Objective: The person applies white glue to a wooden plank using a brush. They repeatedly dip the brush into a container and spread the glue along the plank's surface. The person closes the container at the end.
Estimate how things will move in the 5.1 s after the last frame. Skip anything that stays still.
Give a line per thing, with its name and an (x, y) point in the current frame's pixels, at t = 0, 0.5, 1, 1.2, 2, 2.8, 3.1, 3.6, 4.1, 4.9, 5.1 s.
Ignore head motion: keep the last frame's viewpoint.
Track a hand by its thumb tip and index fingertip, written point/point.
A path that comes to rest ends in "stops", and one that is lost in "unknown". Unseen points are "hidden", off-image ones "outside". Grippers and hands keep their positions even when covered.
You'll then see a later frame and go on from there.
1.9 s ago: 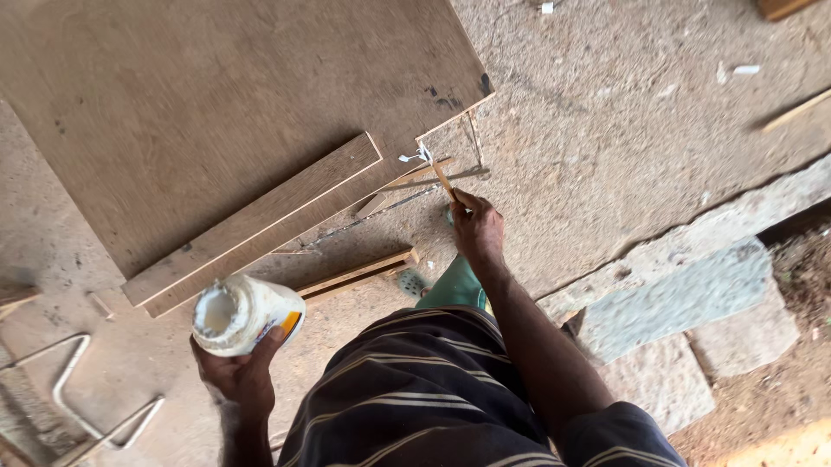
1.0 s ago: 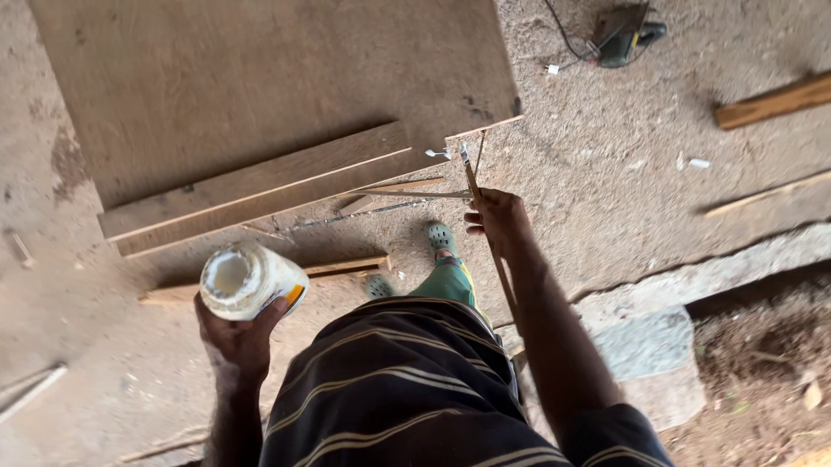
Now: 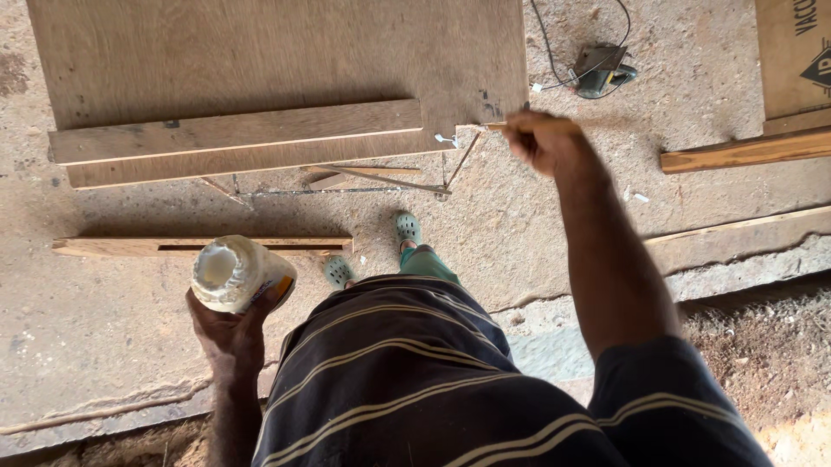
white plastic glue jar: (239, 275) (247, 257) (279, 288) (362, 325) (390, 404) (309, 384) (207, 382) (182, 329) (201, 244) (141, 240) (161, 242)
long thin wooden glue stick (brush): (545, 132) (528, 199) (580, 116) (557, 66) (549, 45) (521, 182) (492, 206) (450, 217) (475, 214) (464, 220) (467, 222)
left hand: (269, 291)/(217, 271) (276, 278)/(225, 252) (319, 294)/(260, 296) (398, 326)/(343, 335) (422, 388)/(382, 411) (343, 381)/(293, 387) (257, 389)/(185, 386) (220, 348)/(159, 326) (222, 276)/(183, 227) (173, 269)/(124, 222) (195, 273)/(142, 227)
right hand: (514, 120)/(507, 128) (510, 157)/(506, 157) (521, 132)/(510, 134) (507, 114)/(505, 114) (508, 106)/(507, 101) (498, 172)/(496, 158) (475, 186)/(478, 171) (443, 190)/(444, 178) (464, 185)/(471, 172) (463, 197)/(466, 187) (457, 202)/(458, 190)

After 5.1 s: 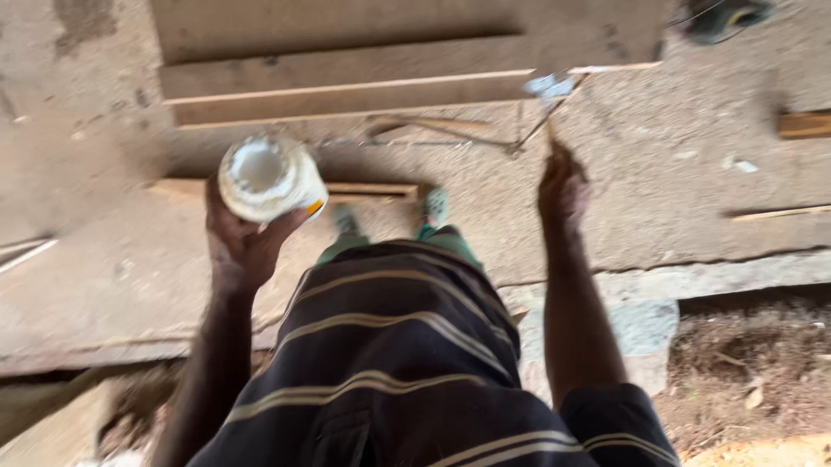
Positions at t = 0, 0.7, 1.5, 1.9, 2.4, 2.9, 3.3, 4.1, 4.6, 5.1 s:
white plastic glue jar: (270, 180) (281, 187) (221, 129) (236, 141) (248, 132) (242, 131) (251, 130) (280, 99) (222, 106) (206, 121)
long thin wooden glue stick (brush): (561, 179) (555, 176) (396, 219) (375, 255) (372, 240) (394, 278) (425, 254) (431, 234) (517, 186) (455, 176)
left hand: (301, 214)/(253, 164) (305, 218)/(264, 173) (237, 162)/(176, 91) (240, 158)/(193, 102) (254, 163)/(203, 96) (250, 158)/(196, 90) (256, 162)/(210, 93) (284, 138)/(287, 93) (240, 143)/(210, 79) (227, 157)/(190, 104)
right hand: (552, 156)/(553, 143) (555, 150)/(561, 136) (344, 162)/(346, 145) (339, 203)/(337, 180) (345, 203)/(348, 183) (348, 220)/(337, 194) (360, 203)/(353, 183) (399, 213)/(386, 197) (515, 158)/(515, 148) (464, 152)/(467, 144)

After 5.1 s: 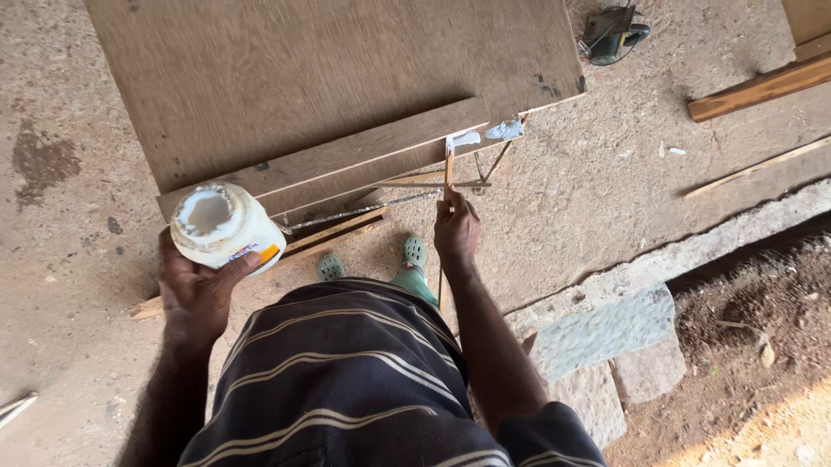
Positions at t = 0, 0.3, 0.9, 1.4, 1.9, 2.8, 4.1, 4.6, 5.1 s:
white plastic glue jar: (227, 230) (226, 235) (233, 237) (240, 240) (240, 241) (248, 248) (244, 247) (230, 243) (236, 248)
long thin wooden glue stick (brush): (445, 221) (497, 209) (533, 194) (516, 212) (524, 202) (536, 195) (477, 216) (478, 229) (517, 208)
left hand: (252, 257)/(210, 218) (251, 260)/(213, 220) (256, 266)/(218, 226) (264, 264)/(226, 224) (262, 268)/(225, 228) (269, 272)/(236, 232) (266, 274)/(227, 233) (256, 269)/(216, 229) (262, 271)/(222, 234)
right hand: (448, 198)/(448, 190) (496, 182)/(493, 180) (523, 171)/(520, 165) (514, 182)/(512, 176) (523, 174)/(521, 166) (528, 168)/(524, 163) (470, 190)/(470, 188) (471, 204)/(471, 198) (507, 181)/(506, 174)

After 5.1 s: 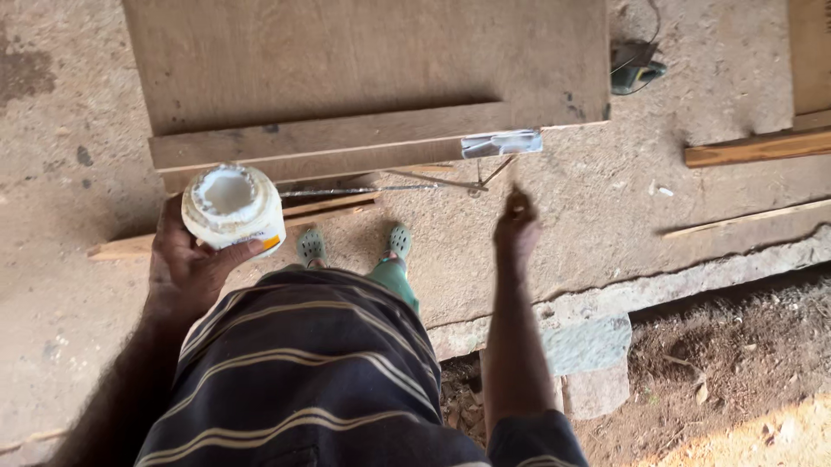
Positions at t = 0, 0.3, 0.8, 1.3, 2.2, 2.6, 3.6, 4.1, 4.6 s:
white plastic glue jar: (232, 211) (228, 212) (230, 217) (236, 216) (226, 218) (262, 224) (62, 233) (124, 237) (145, 251)
long thin wooden glue stick (brush): (515, 221) (539, 215) (538, 215) (508, 223) (518, 227) (508, 222) (433, 241) (453, 243) (448, 242)
left hand: (256, 241)/(219, 193) (253, 243)/(215, 196) (253, 248)/(216, 202) (258, 248)/(224, 201) (252, 249)/(216, 200) (290, 252)/(247, 205) (94, 268)/(43, 221) (157, 268)/(107, 220) (179, 279)/(127, 231)
right hand: (512, 191)/(512, 185) (538, 190)/(539, 181) (540, 188)/(540, 179) (501, 197)/(501, 189) (518, 203)/(512, 205) (499, 202)/(499, 194) (425, 217)/(424, 213) (453, 210)/(452, 206) (443, 215)/(444, 207)

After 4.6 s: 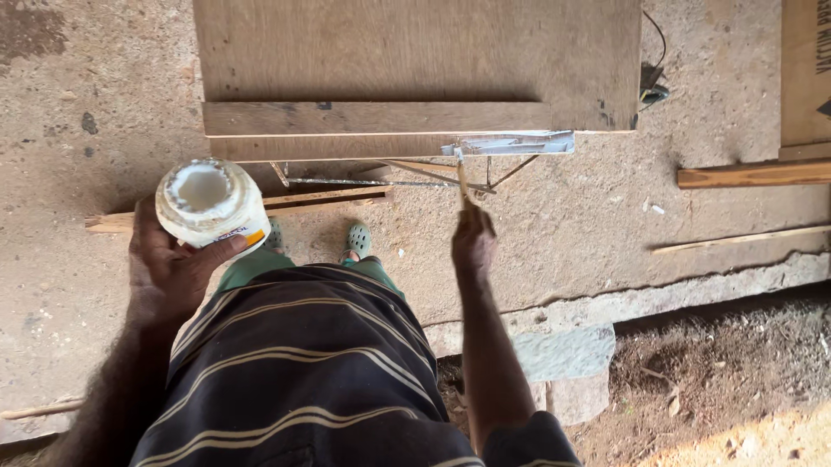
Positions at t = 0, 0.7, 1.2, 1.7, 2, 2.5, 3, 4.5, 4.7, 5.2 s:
white plastic glue jar: (212, 206) (118, 195) (166, 195) (189, 181) (212, 174) (203, 177) (163, 145) (145, 195) (135, 191) (140, 189)
long thin wooden glue stick (brush): (473, 233) (458, 235) (469, 232) (436, 235) (410, 219) (379, 233) (466, 227) (453, 199) (414, 162) (477, 178)
left hand: (242, 238)/(196, 185) (150, 231)/(102, 174) (194, 228)/(156, 175) (213, 218)/(169, 159) (220, 213)/(170, 154) (201, 205)/(158, 145) (179, 190)/(136, 133) (166, 230)/(127, 174) (158, 225)/(119, 165) (157, 225)/(116, 165)
right hand: (470, 207)/(471, 200) (464, 217)/(462, 209) (475, 205)/(474, 196) (432, 211)/(437, 197) (393, 207)/(389, 191) (304, 217)/(304, 206) (453, 212)/(449, 194) (466, 178)/(477, 167) (426, 135)/(444, 132) (500, 162)/(515, 155)

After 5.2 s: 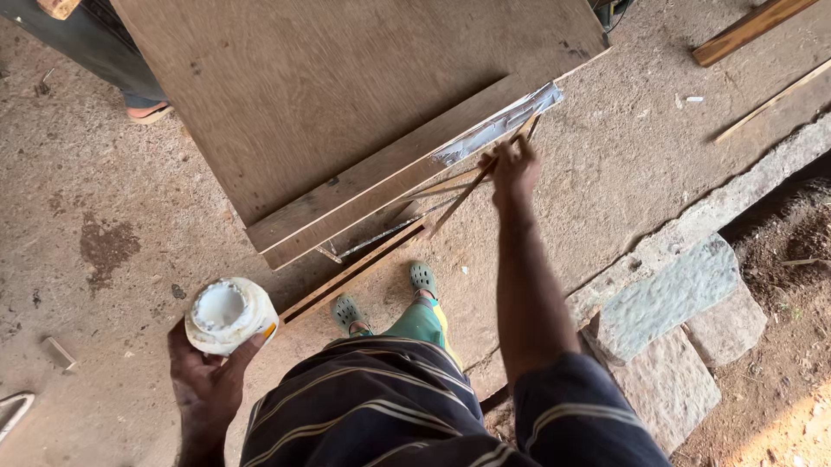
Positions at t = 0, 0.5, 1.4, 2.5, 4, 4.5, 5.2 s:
white plastic glue jar: (231, 317) (241, 310) (273, 275) (220, 278) (190, 325) (159, 341) (132, 341)
long thin wooden glue stick (brush): (488, 169) (413, 199) (419, 223) (517, 203) (445, 244) (456, 248) (410, 268)
left hand: (255, 338)/(208, 307) (260, 330)/(218, 301) (288, 294)/(239, 267) (249, 299)/(201, 267) (220, 341)/(173, 316) (189, 355)/(140, 332) (163, 356)/(112, 328)
right hand: (501, 144)/(511, 131) (437, 169)/(448, 158) (363, 241)/(341, 229) (479, 184)/(475, 185) (426, 225)/(424, 218) (444, 224)/(445, 222) (401, 246)/(401, 233)

